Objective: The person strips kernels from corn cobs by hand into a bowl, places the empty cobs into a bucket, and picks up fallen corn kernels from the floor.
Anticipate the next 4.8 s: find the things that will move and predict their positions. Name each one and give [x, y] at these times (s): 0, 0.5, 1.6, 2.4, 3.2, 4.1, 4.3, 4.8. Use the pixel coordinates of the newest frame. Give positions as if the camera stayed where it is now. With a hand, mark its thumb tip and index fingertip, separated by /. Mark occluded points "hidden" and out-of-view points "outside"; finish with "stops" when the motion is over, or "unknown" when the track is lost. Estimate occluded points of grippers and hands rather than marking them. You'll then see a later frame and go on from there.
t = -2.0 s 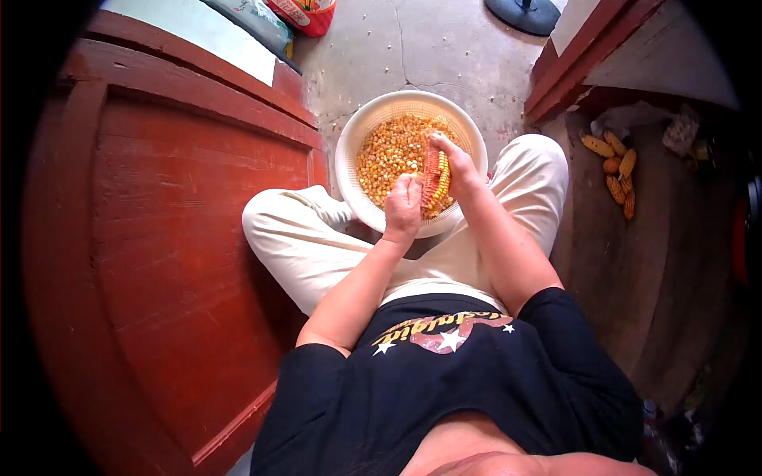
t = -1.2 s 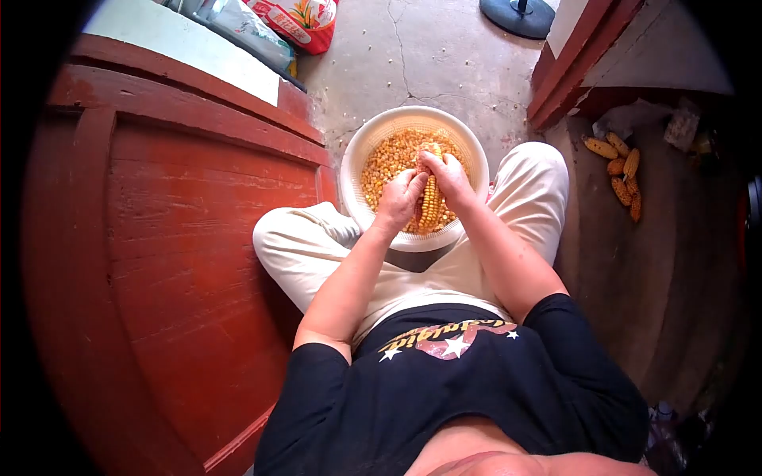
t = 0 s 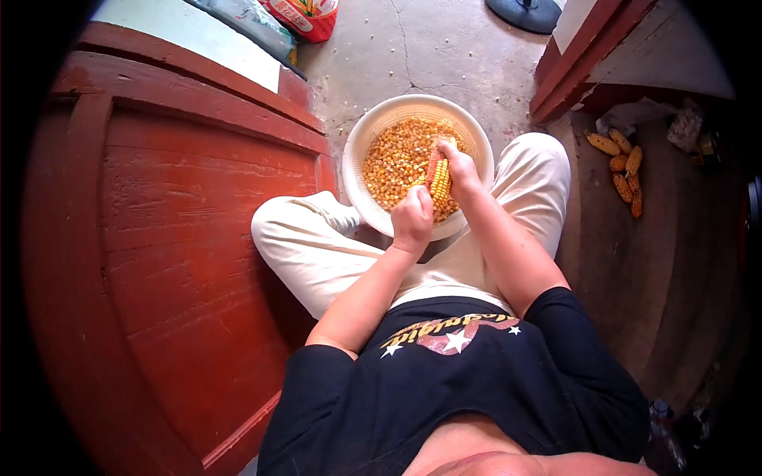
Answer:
left hand: [426, 189]/[424, 189] [427, 194]/[426, 191] [429, 181]/[426, 188] [430, 187]/[422, 186] [399, 181]/[412, 179] [419, 180]/[416, 185] [440, 187]/[420, 184] [403, 179]/[396, 171]
right hand: [441, 141]/[433, 149] [442, 139]/[433, 147] [440, 140]/[444, 147] [445, 142]/[439, 148] [447, 138]/[440, 144] [444, 142]/[442, 149] [441, 144]/[444, 150] [450, 136]/[447, 142]

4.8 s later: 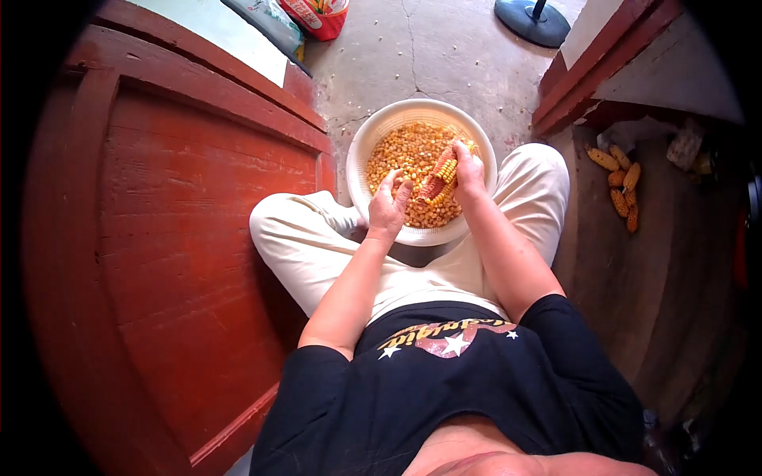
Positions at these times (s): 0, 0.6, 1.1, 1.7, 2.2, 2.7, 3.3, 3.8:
partly shelled corn cob: [444, 174] [436, 180] [435, 184] [434, 185] [435, 188] [432, 187] stops
left hand: [408, 182]/[401, 174] [421, 169]/[414, 164] [426, 174]/[427, 171] [426, 185]/[432, 180] [429, 190]/[434, 186] [434, 181]/[432, 178] [424, 173]/[422, 172] [416, 169]/[424, 169]
right hand: [456, 143]/[452, 148] [444, 146]/[444, 151] [433, 152]/[440, 153] [431, 156]/[436, 159] [428, 160]/[436, 163] [426, 157]/[430, 160] [429, 156]/[437, 158] [430, 148]/[428, 159]

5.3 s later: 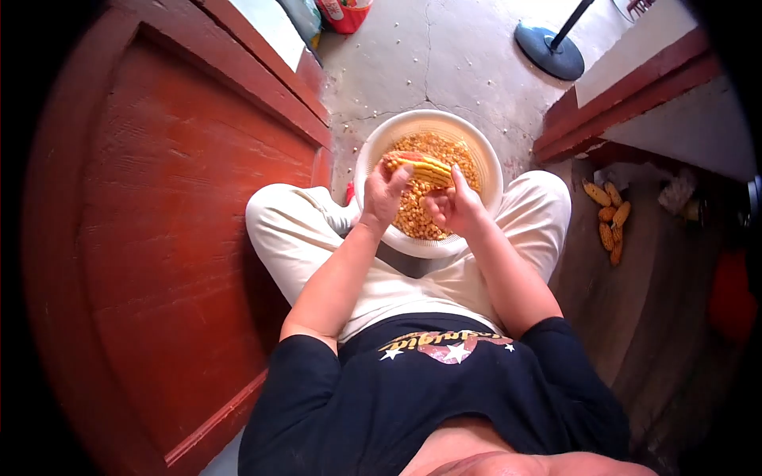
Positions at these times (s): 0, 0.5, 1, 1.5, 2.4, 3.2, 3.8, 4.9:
partly shelled corn cob: [420, 169] [427, 174] [426, 183] [443, 194] [433, 203] [435, 199] [434, 199] [435, 192]
left hand: [408, 165]/[411, 156] [378, 138]/[400, 161] [420, 158]/[412, 169] [424, 169]/[427, 171] [409, 157]/[424, 170] [412, 162]/[420, 171] [418, 165]/[425, 173] [422, 177]/[422, 182]
right hand: [457, 166]/[436, 181] [444, 171]/[424, 185] [436, 187]/[420, 196] [449, 198]/[430, 213] [438, 208]/[427, 218] [441, 202]/[425, 214] [438, 200]/[428, 208] [444, 194]/[425, 207]

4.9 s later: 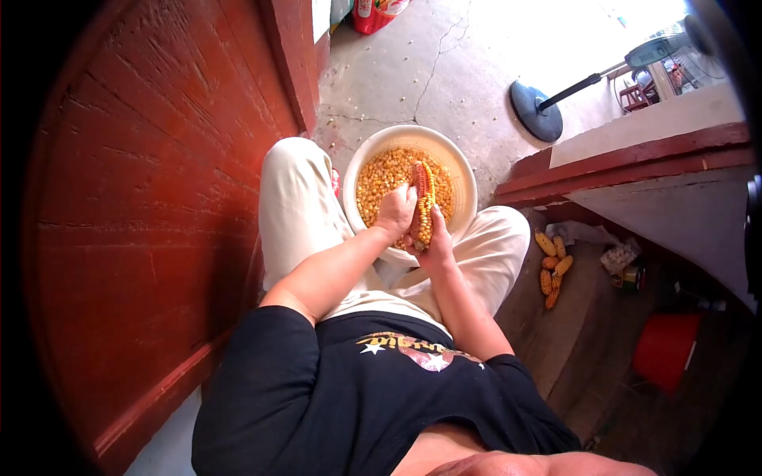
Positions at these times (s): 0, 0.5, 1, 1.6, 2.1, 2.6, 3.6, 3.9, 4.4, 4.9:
partly shelled corn cob: [424, 205] [426, 202] [423, 201] [424, 198] [427, 197] [427, 193] [431, 194] [432, 194] [457, 199] [479, 199]
left hand: [415, 188]/[411, 193] [424, 193]/[413, 194] [416, 187]/[412, 197] [418, 188]/[417, 194] [418, 186]/[425, 195] [417, 198]/[416, 208] [420, 196]/[419, 204] [412, 188]/[420, 204] [401, 185]/[405, 188] [429, 214]/[426, 210]
right hand: [435, 208]/[414, 215] [436, 207]/[418, 208] [434, 206]/[418, 203] [437, 205]/[421, 202] [437, 201]/[419, 200] [430, 199]/[424, 207] [441, 197]/[425, 193] [446, 197]/[423, 195] [470, 202]/[455, 202] [491, 204]/[477, 198]

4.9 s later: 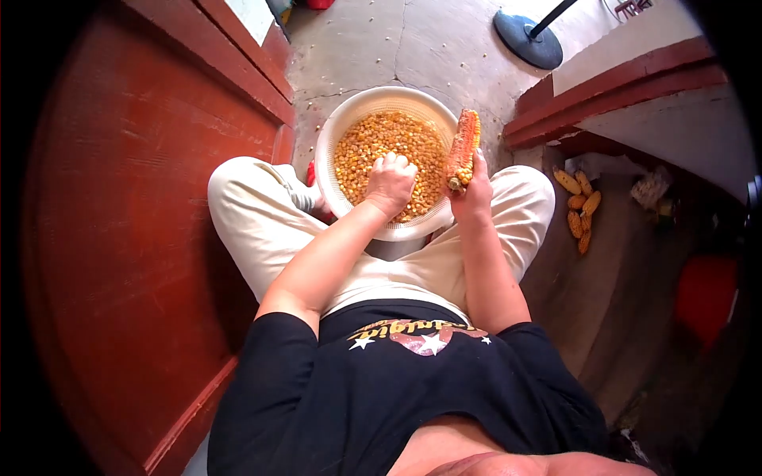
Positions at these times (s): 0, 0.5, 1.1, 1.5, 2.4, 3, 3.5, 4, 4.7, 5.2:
partly shelled corn cob: [463, 150] [474, 149] [468, 150] [469, 149] [471, 149] [467, 149] [464, 149] [458, 150] [457, 151] [443, 146]
left hand: [414, 179]/[410, 175] [385, 198]/[384, 197] [398, 205]/[396, 204] [403, 227]/[401, 225] [402, 239]/[408, 237] [408, 178]/[419, 165] [384, 182]/[381, 175] [352, 148]/[350, 142] [369, 133]/[369, 129] [432, 166]/[427, 171]
right hand: [479, 153]/[462, 150] [490, 153]/[473, 148] [482, 153]/[466, 148] [483, 152]/[467, 146] [484, 154]/[465, 147] [485, 152]/[466, 149] [480, 151]/[460, 150] [475, 152]/[456, 152] [472, 154]/[453, 152] [457, 153]/[438, 149]

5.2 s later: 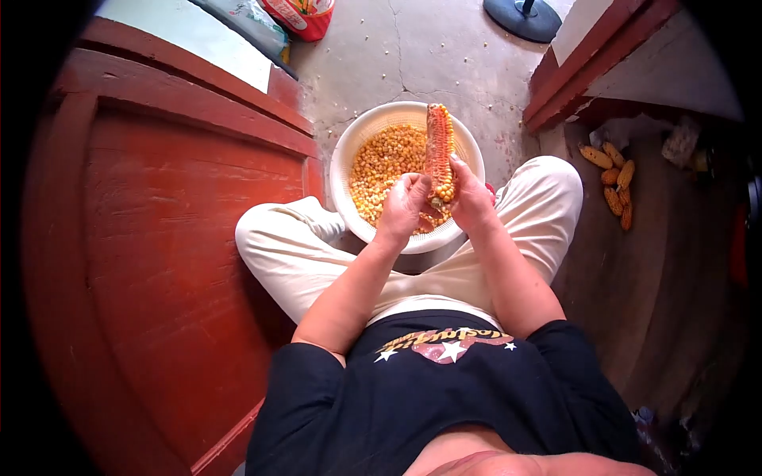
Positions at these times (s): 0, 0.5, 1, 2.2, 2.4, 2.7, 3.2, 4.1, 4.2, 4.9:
partly shelled corn cob: [439, 154] [433, 163] [426, 167] [417, 169] [419, 171] [427, 170] [419, 172] [414, 170] [410, 168] [405, 170]
left hand: [426, 178]/[429, 182] [417, 184]/[421, 183] [407, 184]/[408, 188] [399, 172]/[408, 193] [407, 172]/[414, 194] [413, 189]/[414, 197] [410, 193]/[408, 199] [408, 176]/[412, 187] [416, 173]/[414, 177] [408, 157]/[403, 161]
right hand: [454, 157]/[436, 158] [445, 165]/[434, 168] [434, 169]/[424, 176] [428, 164]/[410, 174] [428, 164]/[411, 173] [439, 160]/[417, 171] [425, 169]/[411, 178] [422, 168]/[409, 174] [427, 165]/[410, 169] [418, 172]/[402, 179]

